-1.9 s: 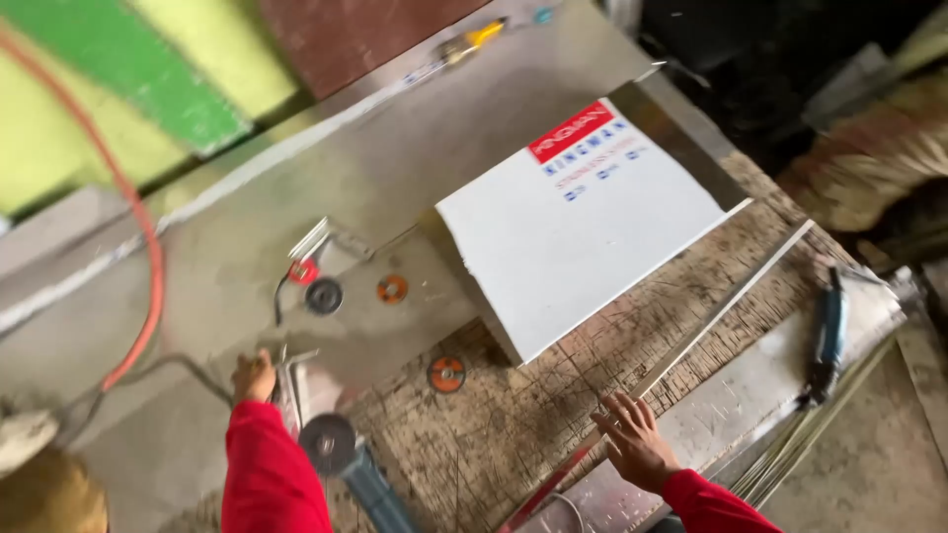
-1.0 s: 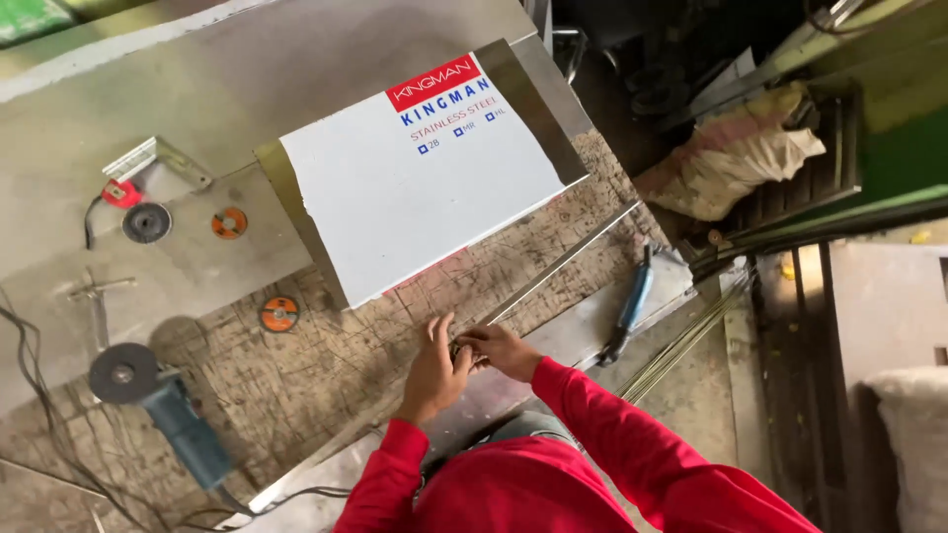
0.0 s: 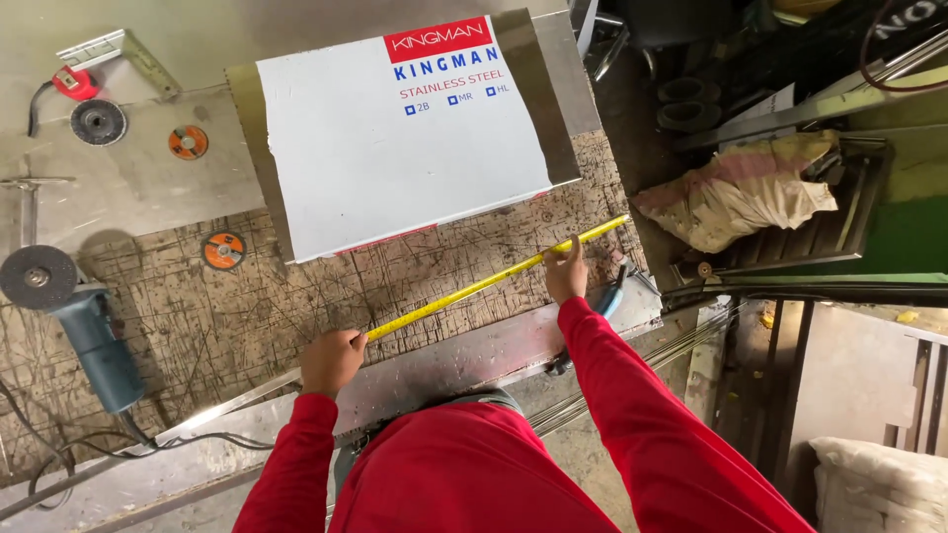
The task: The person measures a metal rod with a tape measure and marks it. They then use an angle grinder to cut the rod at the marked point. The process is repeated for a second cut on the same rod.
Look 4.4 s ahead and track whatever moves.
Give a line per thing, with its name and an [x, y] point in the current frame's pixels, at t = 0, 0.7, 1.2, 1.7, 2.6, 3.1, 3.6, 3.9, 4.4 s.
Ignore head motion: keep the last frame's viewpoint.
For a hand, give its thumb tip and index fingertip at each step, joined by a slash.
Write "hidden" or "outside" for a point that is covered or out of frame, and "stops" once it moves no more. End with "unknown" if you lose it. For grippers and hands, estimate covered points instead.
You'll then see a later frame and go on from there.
yellow tape measure: [355, 341] [358, 344] [290, 376] [275, 384] stops
left hand: [360, 340]/[352, 360] [357, 345]/[356, 356] [300, 369]/[297, 368] [285, 378]/[283, 380] stops
right hand: [545, 253]/[572, 233] [533, 263]/[546, 240] [420, 319]/[416, 309] [424, 307]/[422, 305] [450, 294]/[446, 293] [446, 295]/[441, 294] [419, 310]/[416, 309] [398, 321]/[399, 319] [368, 336]/[369, 331]

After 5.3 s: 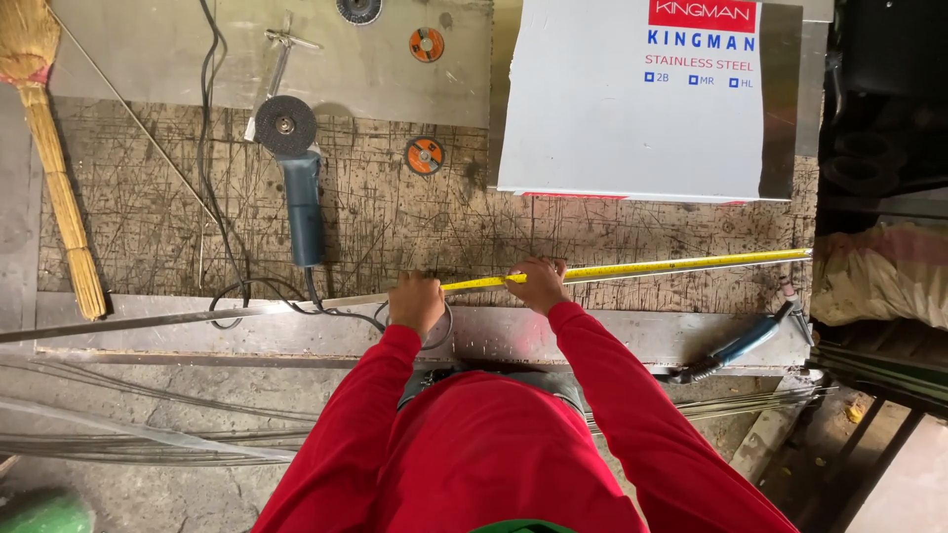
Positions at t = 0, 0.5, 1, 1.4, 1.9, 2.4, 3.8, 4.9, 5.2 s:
yellow tape measure: [434, 290] [426, 290] [421, 308] [428, 304] [428, 309] [416, 315] stops
orange and black cutting disc: [424, 155] [424, 155] [424, 155] [436, 158] [451, 243] [487, 302] [499, 299] stops
left hand: [438, 290]/[435, 291] [434, 307]/[425, 289] [441, 202]/[420, 174] [435, 166]/[417, 140] [470, 247]/[464, 251] [492, 316]/[484, 326] [506, 298]/[502, 299] stops
right hand: [507, 283]/[510, 277] [503, 282]/[506, 277] [502, 282]/[506, 277] [504, 277]/[506, 272] [503, 277]/[506, 274] [502, 280]/[505, 277] [505, 281]/[507, 283] [507, 281]/[510, 280] [504, 284]/[499, 260]

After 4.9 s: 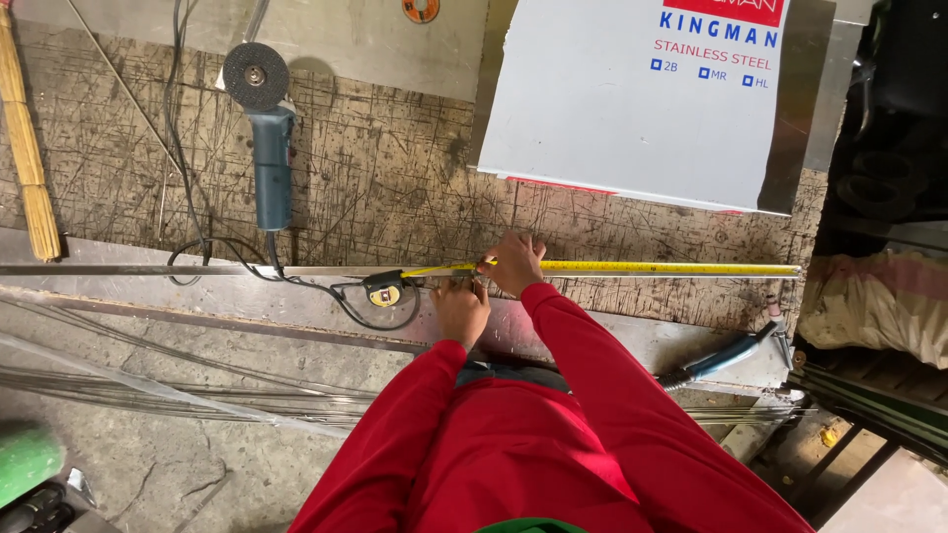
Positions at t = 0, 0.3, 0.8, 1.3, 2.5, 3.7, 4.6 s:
yellow tape measure: [384, 292] [386, 293] [384, 293] [385, 292] [350, 213] [335, 172] [335, 172]
long square steel rod: [403, 271] [403, 271] [403, 271] [403, 271] [403, 271] [379, 271] [384, 263]
blue angle grinder: [268, 136] [268, 136] [268, 136] [268, 136] [268, 136] [289, 157] [555, 285]
orange and black cutting disc: [468, 283] [467, 282] [465, 283] hidden [393, 173] stops
left hand: [475, 282]/[473, 288] [476, 282]/[473, 287] [481, 281]/[473, 286] [465, 317]/[459, 320] [359, 226]/[360, 203] [333, 209]/[314, 201] [404, 272]/[406, 257]
right hand: [480, 265]/[485, 265] [478, 268]/[476, 243] [480, 271]/[479, 245] [477, 267]/[481, 241] [489, 224]/[502, 219] [426, 278]/[446, 249] [581, 263]/[549, 256]

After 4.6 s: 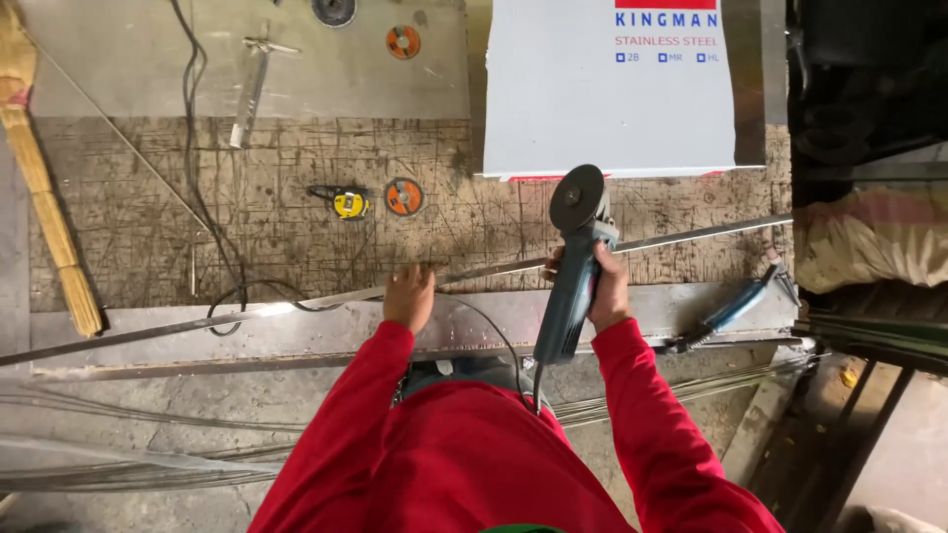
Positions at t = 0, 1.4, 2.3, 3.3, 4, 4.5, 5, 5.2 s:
blue angle grinder: [575, 266] [538, 334] [531, 328] stops
left hand: [428, 288]/[427, 274] [468, 286]/[475, 272] [464, 287]/[472, 275] [462, 286]/[472, 275] [463, 287]/[471, 276] [465, 290]/[473, 279] [467, 285]/[465, 284] [464, 287]/[460, 278]
right hand: [596, 239]/[564, 241] [531, 307]/[535, 302] [514, 296]/[527, 292] [525, 291]/[525, 302] [519, 291]/[522, 301] [518, 289]/[523, 295] [525, 290]/[520, 306] [530, 289]/[519, 310]

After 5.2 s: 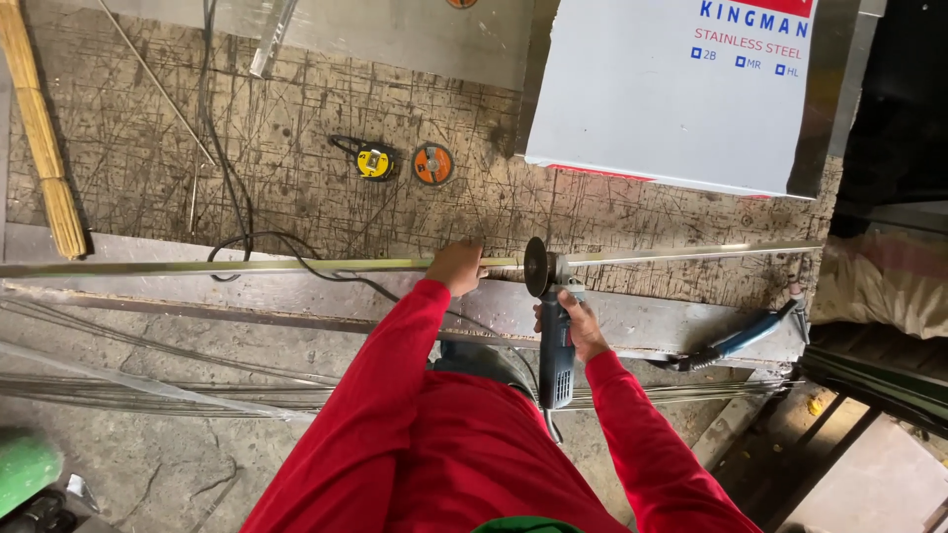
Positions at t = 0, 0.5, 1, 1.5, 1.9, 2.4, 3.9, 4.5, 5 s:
long square steel rod: [412, 265] [413, 263] [268, 268] [259, 270] stops
short square steel rod piece: hidden hidden [674, 255] [674, 255] [674, 255] [674, 255] [665, 257] [662, 237] [645, 217]
blue angle grinder: [552, 321] [547, 323] [546, 319] [541, 315] [544, 320] [560, 313] [436, 180] [438, 168] [439, 170]
left hand: [483, 268]/[479, 257] [484, 272]/[484, 252] [484, 272]/[486, 251] [485, 272]/[488, 253] [485, 271]/[488, 253] [479, 264]/[482, 252] [425, 217]/[403, 193] [437, 201]/[407, 187] [434, 218]/[408, 185]
right hand: [558, 286]/[539, 304] [543, 293]/[547, 289] [543, 287]/[543, 286] [530, 278]/[542, 277] [541, 286]/[537, 291] [568, 281]/[546, 283] [575, 272]/[573, 255] [586, 235]/[574, 221] [568, 217]/[563, 201]

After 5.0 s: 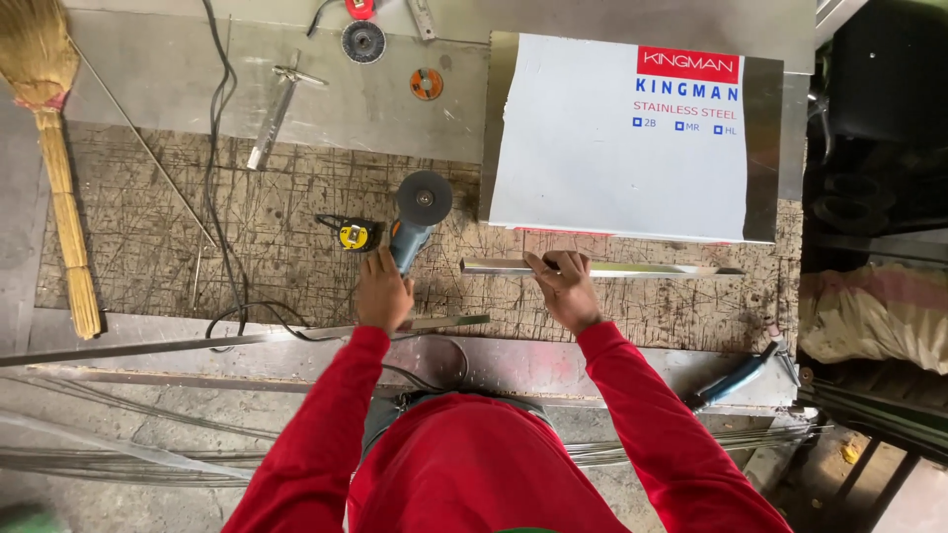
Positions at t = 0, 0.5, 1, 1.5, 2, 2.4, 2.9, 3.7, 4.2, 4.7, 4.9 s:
long square steel rod: [244, 341] [244, 341] [244, 341] [186, 337] [199, 328] [292, 319] [355, 316] [378, 311] [370, 315] stops
short square steel rod piece: [603, 269] [511, 264] [373, 149] [295, 208] [275, 213] stops
blue angle grinder: [407, 240] [404, 236] [404, 236] [404, 236] [405, 233] [393, 230] [428, 273] [435, 228] [431, 237] stops
left hand: [412, 281]/[386, 253] [544, 305]/[539, 270] [396, 149]/[405, 153] [318, 196]/[314, 187] [412, 282]/[382, 253] [401, 287]/[378, 269] [430, 323]/[407, 304] [447, 268]/[406, 254] [334, 309]/[335, 322] [344, 325]/[320, 333] [329, 313]/[325, 315]
right hand: [533, 273]/[526, 259] [461, 268]/[455, 250] [481, 236]/[497, 210] [439, 331]/[429, 316] [453, 319]/[446, 310] [530, 300]/[517, 294] [619, 287]/[610, 280] [667, 271]/[662, 263] [669, 276]/[664, 271] [681, 288]/[672, 282] [675, 295]/[659, 272]

